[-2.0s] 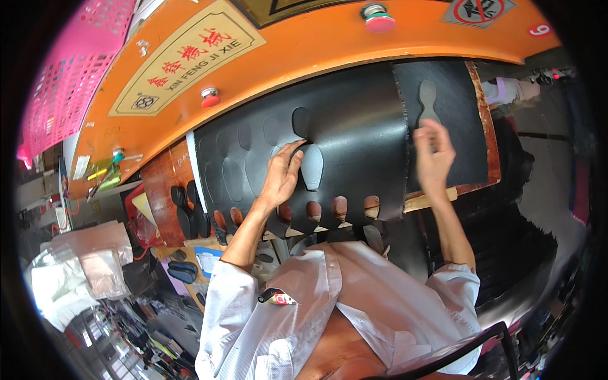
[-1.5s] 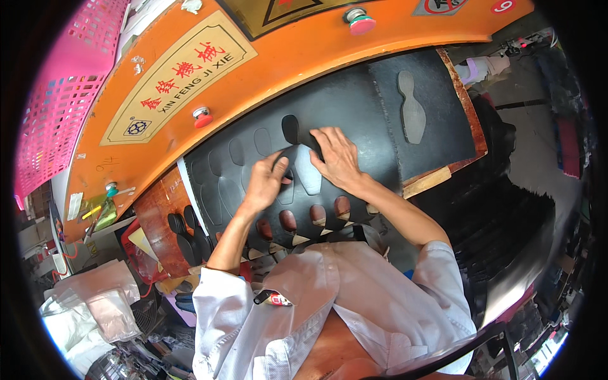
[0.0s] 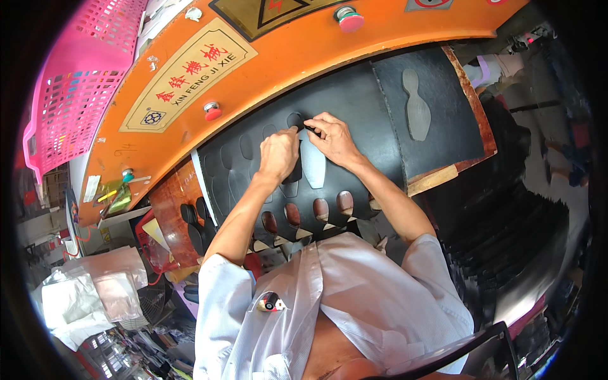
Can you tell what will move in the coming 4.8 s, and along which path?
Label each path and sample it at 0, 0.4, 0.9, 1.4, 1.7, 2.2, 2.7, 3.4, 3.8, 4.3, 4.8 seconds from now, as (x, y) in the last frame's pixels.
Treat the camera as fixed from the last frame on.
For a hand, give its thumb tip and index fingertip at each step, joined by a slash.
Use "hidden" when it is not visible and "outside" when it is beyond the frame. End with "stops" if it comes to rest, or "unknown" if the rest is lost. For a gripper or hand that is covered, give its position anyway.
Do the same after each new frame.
bunch of black cut soles: (291, 160) (286, 156) (261, 171) (266, 159) (269, 159) (268, 161) (269, 158) (272, 154) (231, 176) (247, 172) (251, 167)
left hand: (297, 136)/(295, 131) (286, 135)/(285, 132) (249, 161)/(247, 154) (257, 154)/(257, 145) (264, 143)/(254, 137) (269, 155)/(260, 138) (269, 150)/(274, 145) (272, 142)/(267, 142) (227, 165)/(237, 158) (243, 155)/(241, 155) (248, 155)/(245, 155)
right hand: (309, 134)/(306, 122) (315, 132)/(313, 124) (310, 145)/(312, 134) (286, 169)/(297, 174) (282, 163)/(291, 167) (293, 164)/(295, 163) (284, 145)/(282, 129) (281, 137)/(282, 115) (280, 140)/(281, 126) (265, 155)/(277, 149) (273, 154)/(280, 150)

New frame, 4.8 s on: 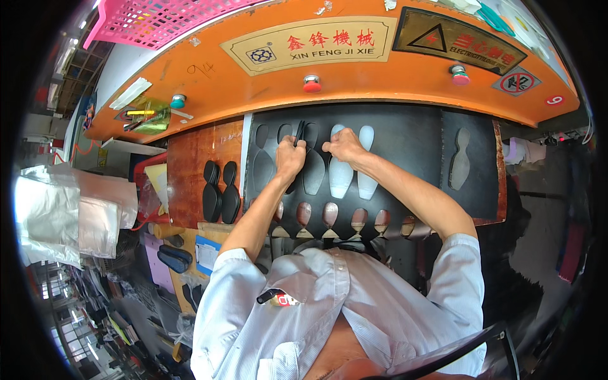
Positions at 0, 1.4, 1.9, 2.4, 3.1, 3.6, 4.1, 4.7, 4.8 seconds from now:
bunch of black cut soles: (296, 154) (265, 160) (282, 153) (274, 159) (263, 157) (255, 161) (236, 175) (262, 171) (260, 167)
left hand: (301, 141)/(294, 140) (262, 149)/(269, 144) (284, 141)/(274, 138) (281, 153)/(279, 148) (267, 139)/(262, 146) (260, 151)/(259, 146) (230, 161)/(230, 159) (262, 159)/(265, 161) (258, 161)/(261, 155)
right hand: (325, 150)/(333, 149) (308, 157)/(313, 154) (298, 162)/(305, 170) (304, 161)/(311, 156) (270, 164)/(277, 170) (278, 166)/(285, 161) (256, 199)/(258, 160) (267, 180)/(267, 166) (264, 175)/(266, 164)

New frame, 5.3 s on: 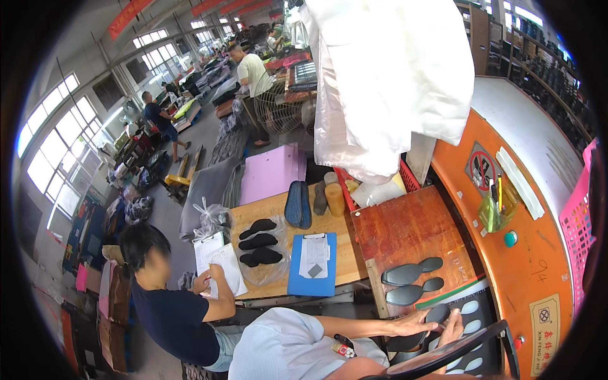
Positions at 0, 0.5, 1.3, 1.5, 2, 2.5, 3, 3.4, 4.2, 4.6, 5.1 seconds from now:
bunch of black cut soles: (421, 328) (405, 336) (408, 291) (416, 291) hidden hidden hidden hidden hidden hidden hidden
stack of black soles: (412, 292) (412, 292) (412, 292) (412, 292) (421, 292) (422, 312) (379, 298) (325, 295) (308, 313) (314, 312) (317, 307)
left hand: (439, 323)/(440, 318) (398, 341)/(400, 342) (395, 306)/(391, 285) (398, 307)/(395, 284) (406, 306)/(400, 283) (415, 319)/(422, 296) (383, 306)/(389, 298) (316, 286)/(335, 292) (296, 309)/(316, 313) (305, 307)/(325, 312) (309, 300)/(329, 304)
right hand: (449, 312)/(446, 313) (431, 323)/(433, 322) (438, 279)/(441, 276) (433, 281)/(442, 276) (433, 288)/(442, 282) (427, 318)/(431, 301) (376, 286)/(386, 277) (348, 235)/(354, 241) (377, 189)/(380, 183) (379, 181)/(382, 175) (344, 166)/(337, 157)

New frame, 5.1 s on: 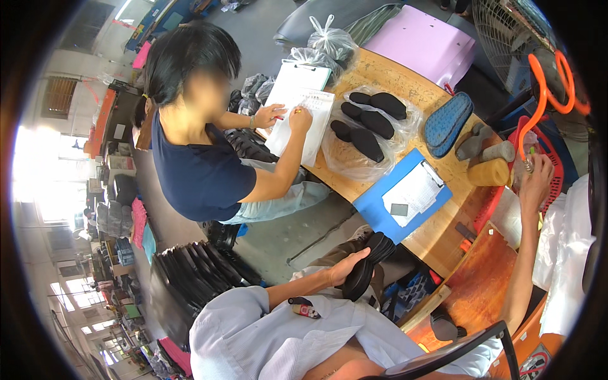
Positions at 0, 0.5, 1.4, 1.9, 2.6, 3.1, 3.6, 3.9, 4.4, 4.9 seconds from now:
stack of black soles: (367, 265) (351, 250) (355, 292) (354, 293) (355, 292) (358, 286) (362, 289) (358, 276) (394, 268) (483, 280)
green air blow gun with orange hose: (532, 163) (445, 249) (391, 312) (407, 300) (407, 298) (407, 300) (414, 295) (408, 302) (407, 321) (435, 346)
left hand: (367, 246)/(378, 262) (361, 241)/(372, 241) (370, 275)/(376, 277) (378, 279)/(378, 283) (376, 276)/(377, 280) (374, 275)/(376, 277) (375, 275)/(375, 278) (373, 269)/(374, 272) (401, 262)/(397, 264) (474, 281)/(481, 271)
right hand: (529, 164)/(535, 151) (437, 239)/(452, 213) (414, 288)/(406, 284) (427, 274)/(421, 274) (431, 274)/(422, 274) (432, 276)/(425, 274) (438, 273)/(430, 271) (431, 275)/(423, 276) (418, 298)/(420, 285) (432, 340)/(445, 330)

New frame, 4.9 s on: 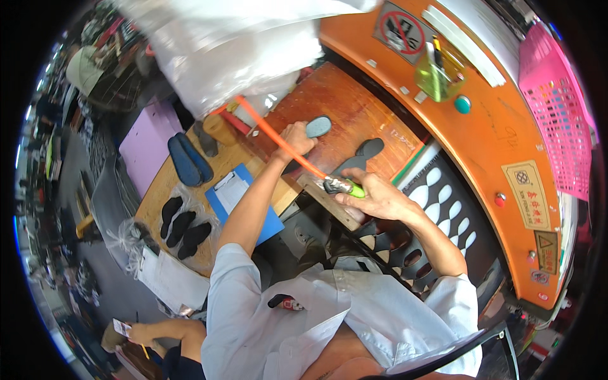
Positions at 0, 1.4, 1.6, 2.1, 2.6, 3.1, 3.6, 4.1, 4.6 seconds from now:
stack of black soles: (359, 159) (359, 172) (348, 170) (317, 241) (324, 256) (333, 251) (326, 249) stops
green air blow gun with orange hose: (355, 189) (384, 183) (394, 188) (333, 217) (321, 217) (318, 219) (316, 213) (307, 210) (311, 208)
left hand: (313, 141)/(308, 132) (372, 173)/(365, 163) (355, 170)/(352, 153) (313, 232)/(320, 219) (314, 248)/(321, 237) (318, 239)/(322, 236) (317, 239)/(321, 234) (314, 233)/(319, 232) (318, 235)/(324, 235)
right hand: (337, 199)/(343, 177) (366, 191)/(366, 171) (372, 179)/(366, 163) (304, 192)/(303, 197) (295, 200)/(297, 207) (293, 198)/(294, 205) (292, 187)/(293, 197) (283, 189)/(285, 195) (286, 188)/(287, 195)

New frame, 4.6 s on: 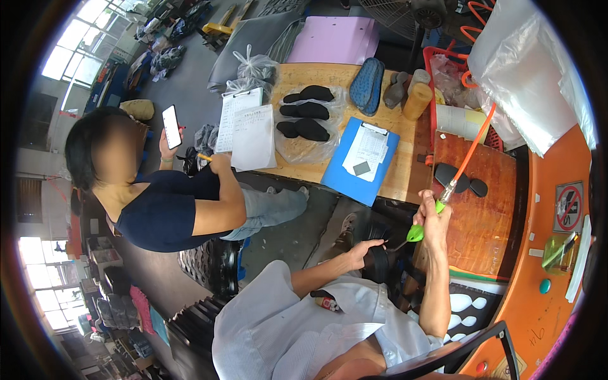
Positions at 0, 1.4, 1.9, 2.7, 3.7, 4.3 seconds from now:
black sheet with sole-shaped cutouts: (461, 318) (461, 318) (461, 318) (461, 318) (461, 318) (448, 360)
stack of black soles: (460, 180) (460, 180) (460, 180) (460, 180) (469, 175) (488, 200)
stack of black soles: (376, 256) (460, 216) (472, 218) (467, 215) (468, 192) (483, 212)
green air blow gun with orange hose: (425, 223) (448, 275) (472, 253) (479, 129) (483, 135) (483, 135)
left hand: (381, 240)/(384, 245) (467, 223)/(470, 214) (463, 228)/(479, 209) (457, 108)/(455, 113) (438, 174)/(458, 160) (427, 261)/(432, 254)
right hand: (428, 191)/(420, 196) (437, 268)/(454, 258) (462, 242)/(483, 233) (450, 252)/(455, 250) (461, 193)/(463, 197) outside

